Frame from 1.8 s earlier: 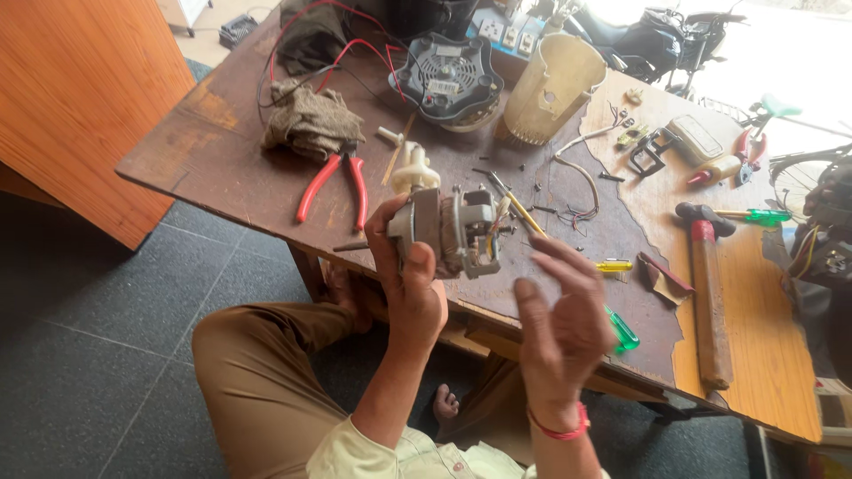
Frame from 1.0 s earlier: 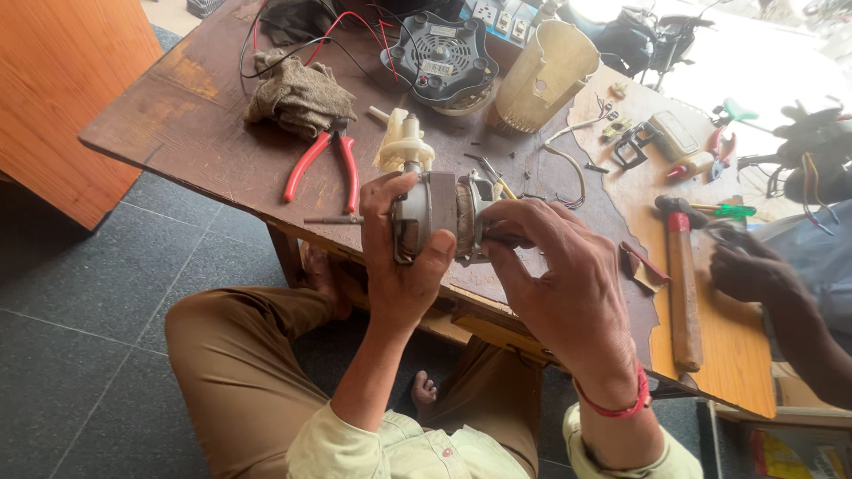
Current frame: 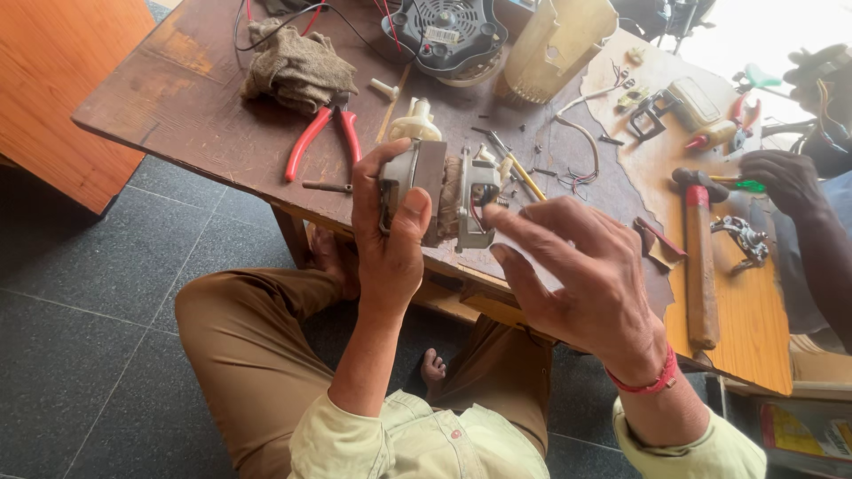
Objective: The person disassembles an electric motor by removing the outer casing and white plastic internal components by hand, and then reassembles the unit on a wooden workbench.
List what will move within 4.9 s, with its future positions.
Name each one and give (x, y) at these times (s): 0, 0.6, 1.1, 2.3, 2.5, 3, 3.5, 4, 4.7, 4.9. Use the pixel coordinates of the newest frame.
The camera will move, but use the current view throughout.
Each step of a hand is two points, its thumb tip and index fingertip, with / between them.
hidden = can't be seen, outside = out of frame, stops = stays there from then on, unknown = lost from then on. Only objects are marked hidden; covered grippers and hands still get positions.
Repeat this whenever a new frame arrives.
electric motor with white plastic mount: (426, 186) (433, 191) (426, 191) (420, 191) (421, 190) (414, 187) (411, 190) (412, 190) (402, 193) (410, 191)
grey metal motor end cover: (478, 201) (486, 211) (477, 208) (517, 237) (530, 230) (547, 218) (547, 218) (547, 218) (576, 216) (566, 223)
left hand: (416, 188)/(406, 147) (420, 200)/(414, 158) (408, 188)/(407, 153) (387, 172)/(399, 151) (388, 175)/(397, 151) (367, 176)/(382, 151) (353, 179)/(383, 155) (389, 188)/(379, 156) (378, 195)/(368, 159) (398, 204)/(378, 165)
right hand: (508, 249)/(497, 216) (503, 269)/(484, 230) (489, 284)/(516, 176) (506, 258)/(511, 213) (498, 245)/(510, 213) (500, 239)/(507, 222) (498, 251)/(508, 244) (512, 266)/(532, 205) (578, 265)/(584, 204) (577, 271)/(575, 207)

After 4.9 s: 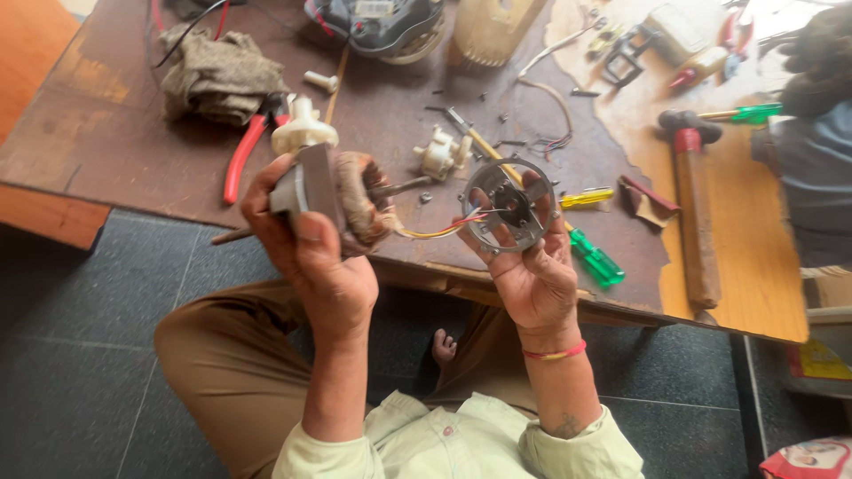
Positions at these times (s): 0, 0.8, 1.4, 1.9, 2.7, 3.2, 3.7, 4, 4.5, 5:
electric motor with white plastic mount: (330, 198) (386, 224) (402, 224) (388, 209) (411, 216) (424, 197) (444, 186) (437, 186) (377, 181) (363, 172)
grey metal motor end cover: (507, 205) (509, 227) (480, 245) (455, 257) (466, 250) (480, 204) (492, 201) (486, 201) (431, 176) (424, 174)
left hand: (311, 219)/(294, 174) (405, 265)/(361, 185) (426, 255)/(386, 186) (421, 231)/(369, 174) (454, 243)/(386, 183) (452, 206)/(397, 162) (475, 198)/(420, 157) (460, 197)/(413, 157) (343, 189)/(343, 157) (333, 188)/(333, 153)
right hand: (540, 248)/(534, 175) (530, 267)/(535, 197) (503, 284)/(507, 210) (482, 292)/(484, 222) (497, 267)/(502, 223) (505, 210)/(499, 186) (514, 210)/(501, 184) (496, 225)/(487, 183) (473, 233)/(466, 226) (463, 190)/(462, 142)

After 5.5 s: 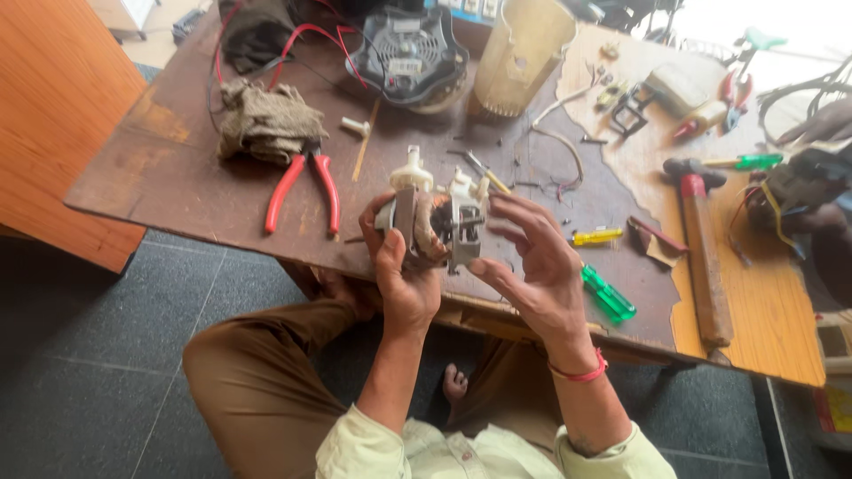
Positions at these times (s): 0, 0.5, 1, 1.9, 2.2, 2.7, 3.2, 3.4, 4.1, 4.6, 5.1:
electric motor with white plastic mount: (414, 226) (429, 232) (435, 234) (464, 234) (462, 243) (463, 242) (462, 239) (467, 240) (464, 242) (434, 226) (423, 218)
grey metal motor end cover: (466, 230) (489, 246) (505, 246) (527, 241) (495, 249) (495, 249) (492, 247) (496, 248) (496, 246) (466, 234) (450, 224)
left hand: (390, 234)/(388, 196) (403, 245)/(406, 196) (434, 251)/(416, 202) (487, 252)/(450, 203) (471, 258)/(449, 208) (458, 255)/(452, 207) (439, 227)/(455, 205) (433, 224)/(459, 202) (494, 293)/(457, 206) (432, 241)/(428, 189) (419, 229)/(411, 174)
right hand: (477, 262)/(495, 203) (488, 289)/(513, 209) (507, 294)/(522, 206) (513, 286)/(531, 209) (487, 296)/(514, 215) (480, 297)/(515, 212) (479, 296)/(502, 222) (477, 297)/(506, 221) (480, 293)/(505, 231) (460, 289)/(511, 205) (495, 285)/(499, 265)

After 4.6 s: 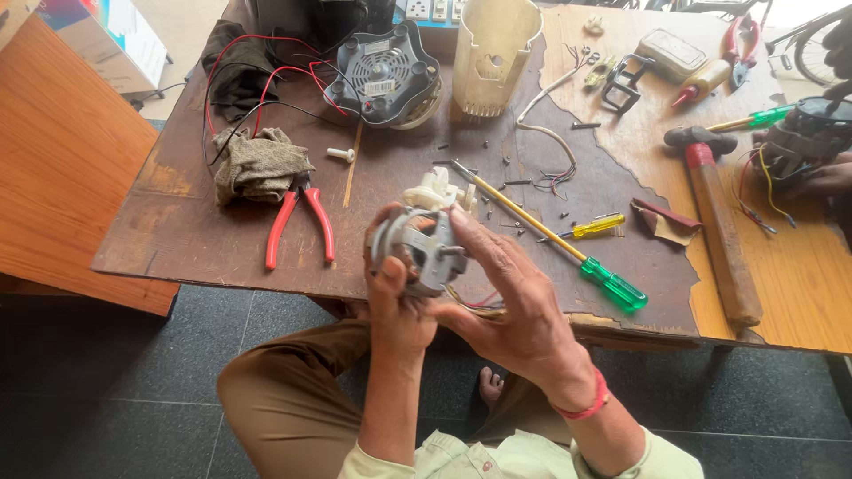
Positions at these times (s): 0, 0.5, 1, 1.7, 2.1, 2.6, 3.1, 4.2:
electric motor with white plastic mount: (402, 247) (385, 243) (384, 247) (371, 256) (389, 256) (409, 263) (400, 262) (399, 296)
grey metal motor end cover: (431, 253) (414, 244) (409, 244) (359, 243) (378, 258) (430, 270) (427, 278) (417, 323)
left hand: (395, 267)/(397, 210) (374, 259)/(373, 200) (371, 242)/(349, 207) (288, 250)/(384, 206) (309, 249)/(374, 217) (389, 263)/(402, 216) (406, 285)/(402, 211) (382, 338)/(409, 245)
right hand: (433, 310)/(464, 219) (469, 300)/(467, 280) (493, 315)/(495, 295) (478, 320)/(475, 291) (511, 289)/(493, 273) (498, 265)/(500, 246) (475, 289)/(478, 272) (465, 292)/(456, 264)

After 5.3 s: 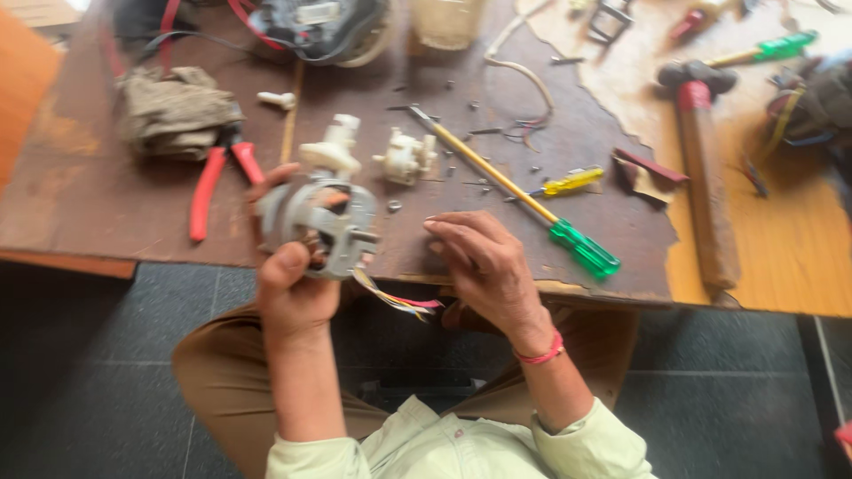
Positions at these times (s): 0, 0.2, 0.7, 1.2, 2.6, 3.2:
electric motor with white plastic mount: (306, 224) (285, 211) (291, 210) (294, 217) (317, 229) (332, 235)
grey metal motor end cover: (341, 230) (324, 216) (329, 209) (330, 216) (357, 222) (364, 228)
white plastic gearbox: (406, 157) (406, 157) (406, 157) (429, 167) (444, 218) (432, 223)
left hand: (299, 252)/(288, 168) (291, 238)/(261, 172) (312, 231)/(263, 180) (296, 236)/(270, 180) (366, 260)/(294, 194) (384, 265)/(291, 205)
right hand: (440, 246)/(430, 224) (437, 247)/(432, 226) (435, 196)/(446, 151) (417, 206)/(431, 137) (456, 257)/(459, 176) (436, 260)/(457, 187)

